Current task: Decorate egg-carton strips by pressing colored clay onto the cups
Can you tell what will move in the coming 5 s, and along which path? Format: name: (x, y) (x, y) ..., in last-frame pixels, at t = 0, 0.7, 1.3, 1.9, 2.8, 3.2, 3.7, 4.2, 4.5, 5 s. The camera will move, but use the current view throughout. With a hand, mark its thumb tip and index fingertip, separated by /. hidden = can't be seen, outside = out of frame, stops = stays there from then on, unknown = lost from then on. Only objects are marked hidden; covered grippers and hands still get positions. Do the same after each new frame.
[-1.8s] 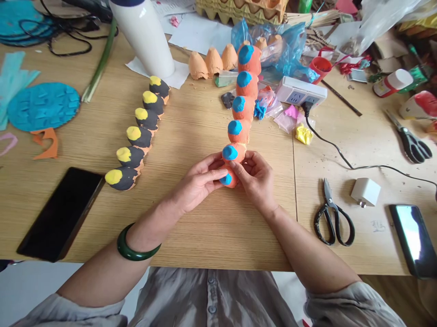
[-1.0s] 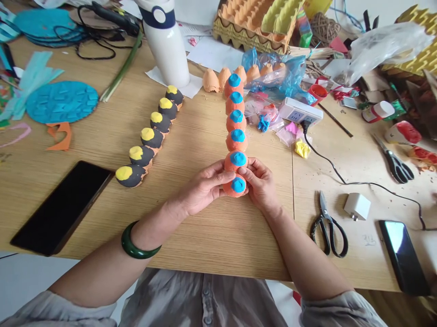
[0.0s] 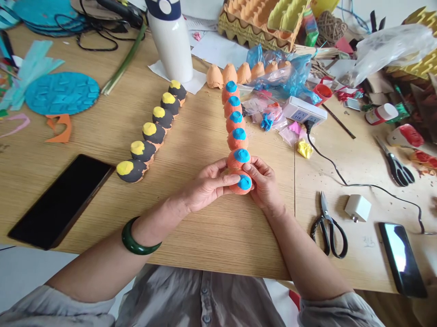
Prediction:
orange egg-carton strip with blue clay tops: (236, 131) (238, 134) (236, 136) (239, 135) (240, 132) (243, 128) (245, 130) (246, 130) (244, 130) (246, 126)
left hand: (242, 176)/(249, 163) (245, 176)/(250, 161) (246, 177)/(248, 161) (248, 181)/(248, 161) (249, 184)/(246, 161) (247, 180)/(246, 163) (248, 178)/(247, 164) (238, 164)/(249, 161) (244, 173)/(248, 163) (239, 168)/(245, 163)

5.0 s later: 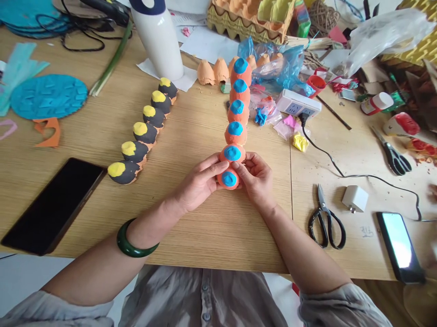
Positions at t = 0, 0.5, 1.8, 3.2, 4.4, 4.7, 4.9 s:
left hand: (232, 164)/(238, 159) (232, 164)/(236, 157) (237, 172)/(240, 159) (230, 163)/(238, 157) (239, 175)/(238, 158) stops

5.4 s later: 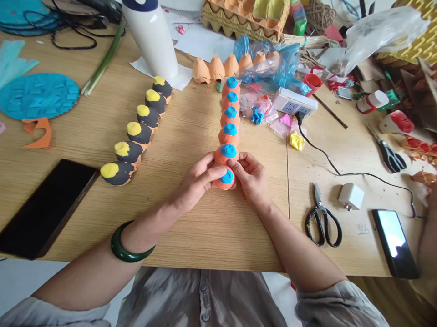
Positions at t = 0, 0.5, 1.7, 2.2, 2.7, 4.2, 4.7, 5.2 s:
orange egg-carton strip with blue clay tops: (230, 126) (231, 125) (218, 128) (193, 115) (168, 133) (170, 120) (163, 129) (163, 129)
left hand: (229, 168)/(235, 158) (233, 172)/(235, 158) (228, 166)/(221, 149) (200, 148)/(189, 121) (178, 150)/(169, 132) (185, 131)/(173, 107) (253, 158)/(258, 159) (246, 166)/(255, 163)
right hand: (227, 158)/(230, 161) (226, 159)/(230, 162) (215, 170)/(221, 168) (217, 166)/(216, 164) (215, 166)/(217, 165) (217, 168)/(214, 168) (229, 166)/(228, 170) (227, 174)/(229, 182)

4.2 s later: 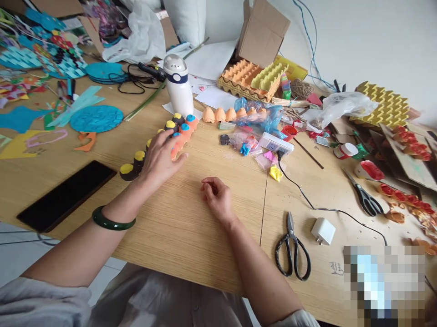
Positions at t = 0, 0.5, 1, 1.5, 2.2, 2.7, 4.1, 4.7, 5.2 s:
left hand: (186, 153)/(181, 136) (231, 179)/(238, 182) (224, 184)/(233, 183) (223, 179)/(230, 172) (222, 178)/(227, 177) (223, 180)/(227, 178) (224, 185)/(228, 185) (226, 187)/(232, 189) (226, 189)/(233, 189)
right hand: (203, 184)/(202, 184) (213, 184)/(212, 187) (211, 189)/(211, 196) (220, 182)/(213, 180) (270, 149)/(266, 144) (261, 147)/(257, 144) (264, 144)/(259, 141) (226, 119)/(224, 109) (228, 117)/(227, 106)

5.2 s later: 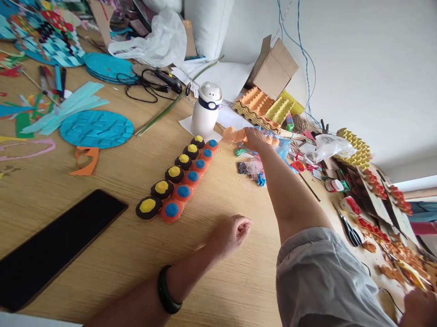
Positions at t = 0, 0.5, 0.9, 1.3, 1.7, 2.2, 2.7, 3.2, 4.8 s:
plain orange egg-carton strip: (249, 137) (250, 140) (249, 142) (248, 142) (248, 143) (250, 136) (265, 123) (260, 217) (251, 218)
plain orange egg-carton strip: (249, 135) (250, 138) (249, 140) (248, 140) (248, 141) (250, 134) (264, 119) (261, 212) hidden
left hand: (249, 227)/(254, 226) (250, 227)/(254, 227) (250, 227)/(254, 227) (249, 227)/(254, 227) (249, 227)/(253, 227) (249, 228)/(253, 227) (249, 216)/(249, 210) (262, 227)/(260, 219) (256, 220)/(250, 219)
right hand: (242, 143)/(242, 132) (244, 147)/(242, 129) (245, 145)/(243, 138) (243, 146)/(240, 135) (243, 147)/(242, 139) (251, 143)/(248, 132) (264, 135)/(267, 124) (251, 199)/(252, 198) unknown

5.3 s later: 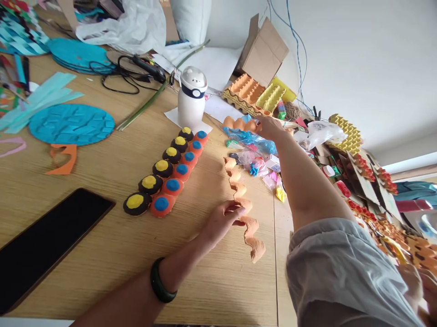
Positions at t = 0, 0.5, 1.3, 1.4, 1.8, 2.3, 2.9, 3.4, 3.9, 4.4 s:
plain orange egg-carton strip: (242, 207) (242, 206) (239, 214) (239, 215) (235, 229) (233, 230) (228, 222) stops
plain orange egg-carton strip: (251, 124) (245, 133) stops
small packet of green clay: (232, 144) (233, 143) (267, 195) (271, 197) (266, 203) (259, 208) (258, 207) (253, 213) (249, 210) (254, 206)
right hand: (256, 130)/(253, 120) (240, 139)/(239, 135) (269, 199)/(267, 201) (273, 202)/(271, 203) (268, 206)/(264, 205) (260, 212)/(254, 207) (259, 211)/(254, 208) (259, 218)/(251, 216) (259, 214)/(251, 213) (262, 208)/(257, 211)

